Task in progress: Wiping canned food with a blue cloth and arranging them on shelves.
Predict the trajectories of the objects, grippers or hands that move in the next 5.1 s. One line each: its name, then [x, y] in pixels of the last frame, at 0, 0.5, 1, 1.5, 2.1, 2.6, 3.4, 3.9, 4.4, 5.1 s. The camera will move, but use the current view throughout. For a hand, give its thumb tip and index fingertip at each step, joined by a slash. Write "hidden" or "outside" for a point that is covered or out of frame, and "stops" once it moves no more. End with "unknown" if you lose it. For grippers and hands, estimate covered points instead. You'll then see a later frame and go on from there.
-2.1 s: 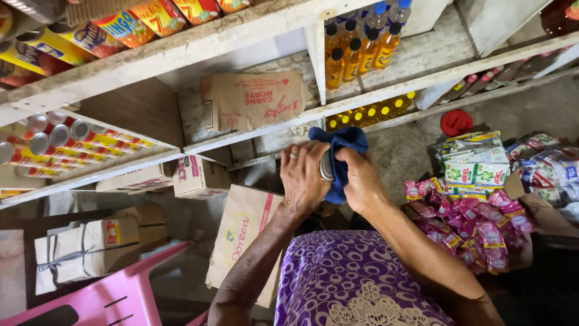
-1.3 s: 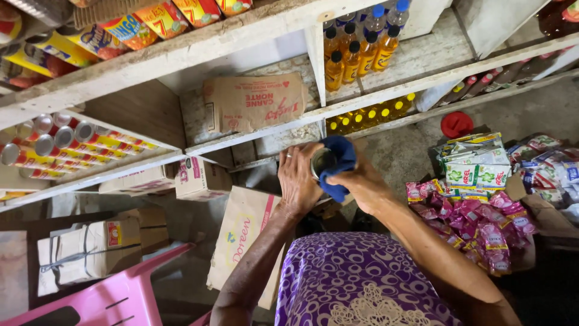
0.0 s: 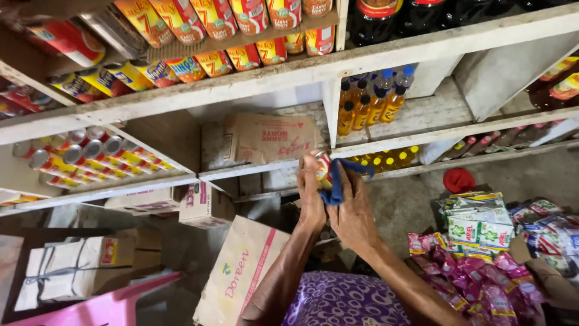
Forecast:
blue cloth: [338, 181] [328, 211] [353, 212] [342, 216] [351, 201] [341, 180] [326, 185] [345, 183] [329, 191] [341, 171]
Lucky 7 can: [322, 170] [317, 170] [342, 198] [330, 185] [343, 187] [320, 173] [313, 178] [336, 193] [323, 193] [322, 182]
left hand: [307, 156]/[319, 150] [291, 158]/[312, 153] [344, 187]/[342, 172] [348, 182]/[339, 169] [340, 181]/[334, 174] [324, 171]/[326, 169] [309, 172]/[313, 165] [339, 182]/[340, 178] [326, 171]/[326, 171] [323, 171]/[320, 158]
right hand: [327, 192]/[334, 161] [337, 198]/[335, 180] [345, 173]/[340, 182] [347, 184]/[348, 172] [356, 160]/[351, 157] [339, 200]/[336, 200] [318, 204]/[317, 176] [350, 149]/[341, 165] [322, 169]/[319, 149] [332, 184]/[331, 174]

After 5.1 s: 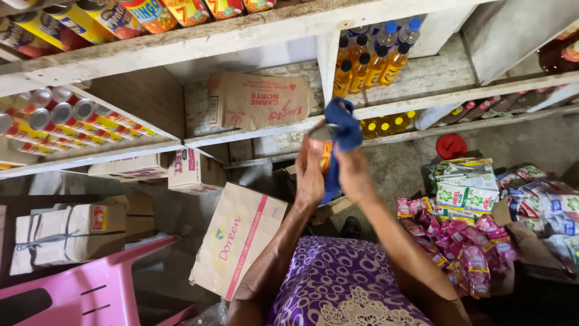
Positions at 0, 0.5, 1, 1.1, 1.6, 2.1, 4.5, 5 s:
blue cloth: [341, 136] [335, 141] [309, 156] [302, 161] [298, 110] [222, 9] [370, 255] [379, 251]
Lucky 7 can: [321, 148] [305, 132] [263, 64] [240, 26] outside outside hidden hidden
Lucky 7 can: hidden hidden hidden hidden hidden hidden [345, 180] [335, 185]
left hand: [324, 135]/[320, 120] [304, 130]/[294, 130] [287, 79]/[252, 46] [263, 54]/[227, 15] outside outside [342, 184]/[337, 177] [338, 186]/[332, 186]
right hand: [331, 150]/[330, 139] [334, 156]/[334, 137] [327, 145]/[317, 136] [323, 145]/[310, 132] [260, 21]/outside outside [364, 281]/[362, 289] [374, 278]/[373, 279]

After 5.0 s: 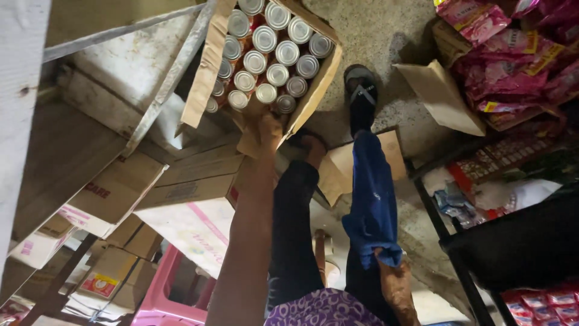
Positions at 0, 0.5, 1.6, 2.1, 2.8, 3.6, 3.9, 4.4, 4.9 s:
blue cloth: [373, 201] [363, 204] outside outside outside outside outside outside outside
Lucky 7 can: [272, 119] [240, 178] outside outside outside outside outside outside outside
left hand: [278, 113]/[271, 117] [247, 182]/[224, 172] outside outside outside outside outside outside outside
right hand: [378, 255]/[377, 258] [356, 236]/[361, 229] outside outside outside outside outside outside outside

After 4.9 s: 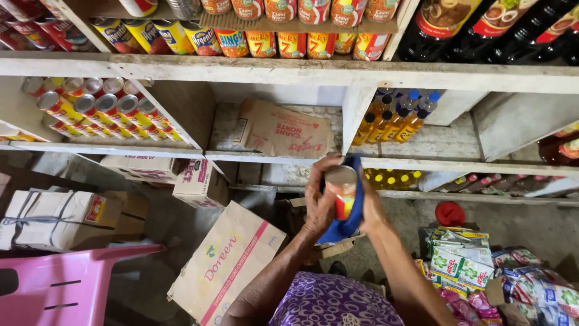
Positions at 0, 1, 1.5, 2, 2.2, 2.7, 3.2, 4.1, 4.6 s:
blue cloth: [351, 213] [345, 203] [358, 174] [343, 216] [329, 204] [333, 197] [331, 208] [341, 173] [328, 194]
Lucky 7 can: [341, 191] [336, 176] [333, 178] [331, 187] [313, 174] [316, 179] [315, 180] [347, 206] [331, 206]
left hand: [338, 188]/[343, 161] [337, 174]/[343, 156] [354, 191]/[338, 158] [343, 181]/[335, 168] [289, 154]/[311, 158] [300, 156]/[317, 164] [297, 157]/[314, 164] [360, 209]/[344, 184] [346, 210]/[329, 178]
right hand: [358, 171]/[346, 175] [351, 177]/[349, 166] [358, 178]/[342, 182] [344, 185]/[340, 178] [324, 189]/[333, 166] [321, 200]/[334, 175] [321, 194]/[334, 174] [349, 166]/[336, 147] [328, 191]/[331, 186]

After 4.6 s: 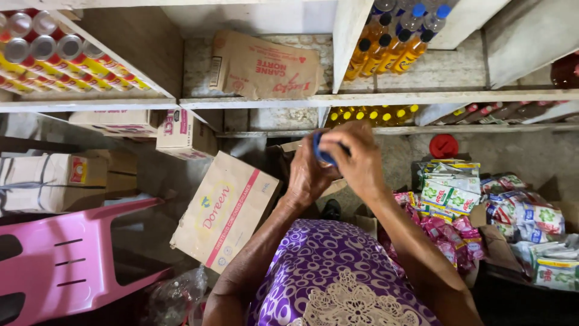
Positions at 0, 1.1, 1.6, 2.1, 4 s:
blue cloth: [322, 149] [354, 150] [362, 138] [320, 170] [314, 157]
Lucky 7 can: [326, 161] [333, 160] [320, 151] [310, 124] hidden
left hand: [342, 165]/[323, 130] [347, 178]/[342, 139] [334, 164]/[328, 128] [298, 131]/[311, 133] [343, 178]/[328, 143]
right hand: [322, 145]/[325, 139] [365, 135]/[353, 138] [388, 122]/[380, 137] [313, 188]/[304, 154] [318, 144]/[306, 128]

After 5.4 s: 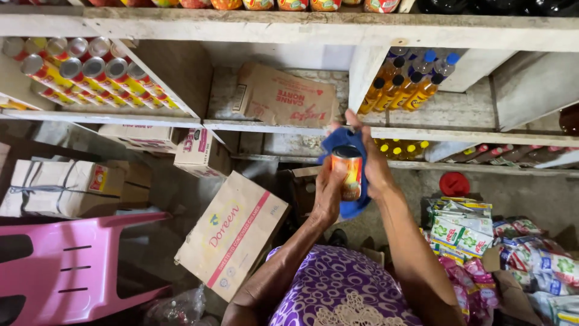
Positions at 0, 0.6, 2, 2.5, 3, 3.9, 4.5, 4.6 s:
blue cloth: [347, 149] [343, 146] [348, 154] [322, 115] [255, 33] [275, 22] [300, 128] [313, 168]
Lucky 7 can: [346, 174] [343, 176] [314, 116] [266, 10] outside outside outside outside
left hand: [348, 162]/[340, 153] [325, 157]/[340, 163] [326, 130]/[314, 113] [305, 45]/outside outside outside outside outside
right hand: [370, 130]/[350, 111] [360, 132]/[337, 116] [394, 105]/[379, 119] [306, 39]/[297, 7] outside outside [351, 82]/[348, 72] [360, 152]/[355, 146]

